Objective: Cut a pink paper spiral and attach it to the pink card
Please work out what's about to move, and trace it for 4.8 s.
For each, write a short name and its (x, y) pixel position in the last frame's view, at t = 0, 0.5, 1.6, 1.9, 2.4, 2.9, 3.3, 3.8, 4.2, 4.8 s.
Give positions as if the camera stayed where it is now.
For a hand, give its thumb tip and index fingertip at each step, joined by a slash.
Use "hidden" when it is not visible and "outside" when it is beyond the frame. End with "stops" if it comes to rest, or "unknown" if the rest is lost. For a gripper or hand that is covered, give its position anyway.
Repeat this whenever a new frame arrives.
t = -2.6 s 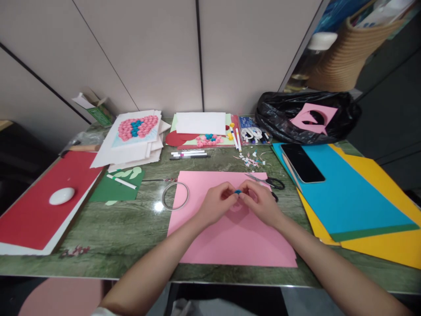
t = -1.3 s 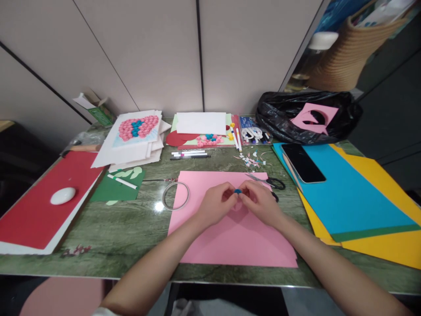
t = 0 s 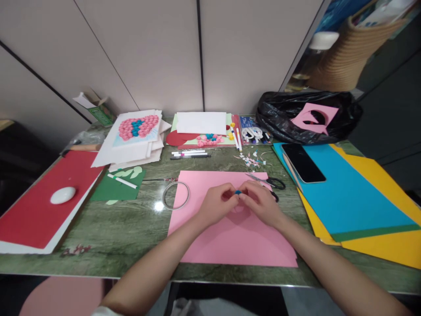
left hand: (238, 197)/(237, 201) (238, 194)/(238, 194) (245, 197)/(238, 193) (244, 196)/(237, 194) (243, 197)/(235, 196) (243, 194)/(239, 194) (239, 188)/(241, 192) (240, 189)/(241, 192) (242, 193)/(236, 197) (243, 194)/(240, 195)
right hand: (239, 194)/(242, 200) (238, 191)/(241, 194) (237, 192)/(231, 187) (235, 194)/(232, 189) (235, 196)/(232, 190) (236, 192)/(233, 189) (239, 187)/(238, 194) (239, 185)/(237, 192) (237, 193)/(234, 195) (237, 191)/(237, 192)

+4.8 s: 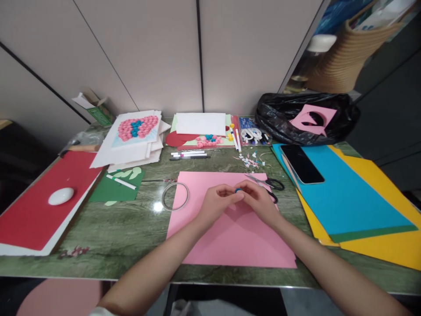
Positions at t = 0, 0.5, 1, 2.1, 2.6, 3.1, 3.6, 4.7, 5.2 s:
right hand: (237, 192)/(236, 193) (244, 185)/(238, 192) (243, 194)/(236, 192) (243, 194)/(235, 185) (242, 195)/(235, 185) (239, 197)/(231, 192) (240, 197)/(233, 192) (238, 194)/(239, 192) (239, 193)/(239, 188)

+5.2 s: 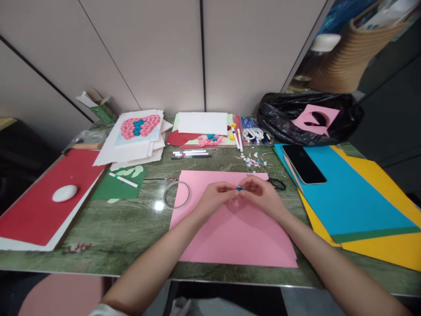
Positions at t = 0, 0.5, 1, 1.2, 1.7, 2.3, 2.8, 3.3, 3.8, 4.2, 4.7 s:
left hand: (241, 192)/(241, 192) (240, 193)/(241, 193) (238, 192)/(241, 192) (238, 192)/(241, 192) (238, 192)/(240, 190) (242, 196)/(241, 191) (242, 194)/(239, 192) (243, 194)/(241, 192) (246, 200)/(246, 192) (243, 198)/(244, 193) (242, 197)/(243, 191)

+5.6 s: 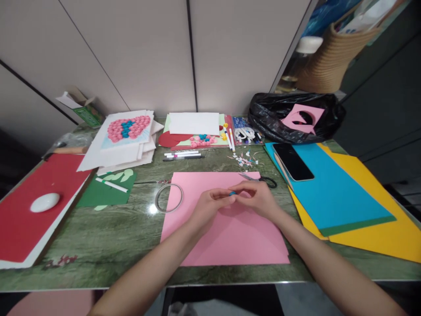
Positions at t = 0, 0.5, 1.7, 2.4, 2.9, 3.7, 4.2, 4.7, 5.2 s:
small blue rolled paper flower: (233, 193) (231, 187) (211, 171) (212, 172) (212, 173) (213, 172) stops
thin wooden stick: (284, 170) (284, 170) (231, 179) (233, 183) (233, 184) (233, 185) stops
left hand: (238, 199)/(236, 195) (230, 190)/(233, 188) (211, 175)/(210, 169) (214, 176)/(212, 170) (214, 177)/(213, 171) (215, 178)/(213, 170) (217, 178)/(217, 172) stops
right hand: (233, 196)/(228, 192) (246, 177)/(235, 178) (246, 189)/(241, 188) (243, 189)/(240, 189) (242, 192)/(239, 189) (241, 191)/(240, 189) (246, 190)/(240, 190) (244, 189)/(241, 191) (243, 188)/(248, 192)

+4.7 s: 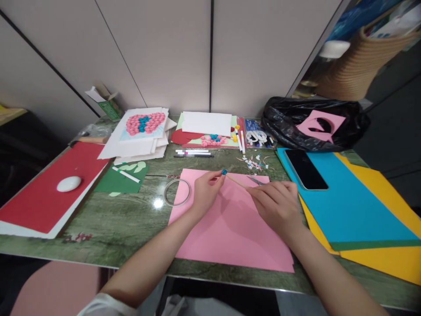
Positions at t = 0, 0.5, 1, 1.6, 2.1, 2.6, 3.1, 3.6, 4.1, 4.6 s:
small blue rolled paper flower: (224, 172) (225, 173) (224, 172) (222, 173) (240, 190) (242, 191) (240, 193) (243, 190) (241, 192) (242, 188)
thin wooden stick: (244, 187) (245, 187) (244, 187) (288, 175) (292, 184) stops
left hand: (224, 177)/(226, 173) (224, 177)/(227, 173) (223, 177)/(224, 173) (222, 173)/(225, 176) (242, 192)/(243, 195) (246, 199)/(244, 198) (245, 199)/(240, 201) (246, 194)/(247, 197) (242, 194)/(244, 195) (240, 190)/(242, 195)
right hand: (252, 191)/(249, 192) (251, 190)/(256, 195) (248, 191)/(251, 193) (291, 178)/(295, 182) (246, 190)/(240, 181) (240, 195)/(233, 192) (237, 197)/(231, 194) (241, 194)/(243, 191) (242, 195)/(239, 191) (240, 193)/(237, 188)

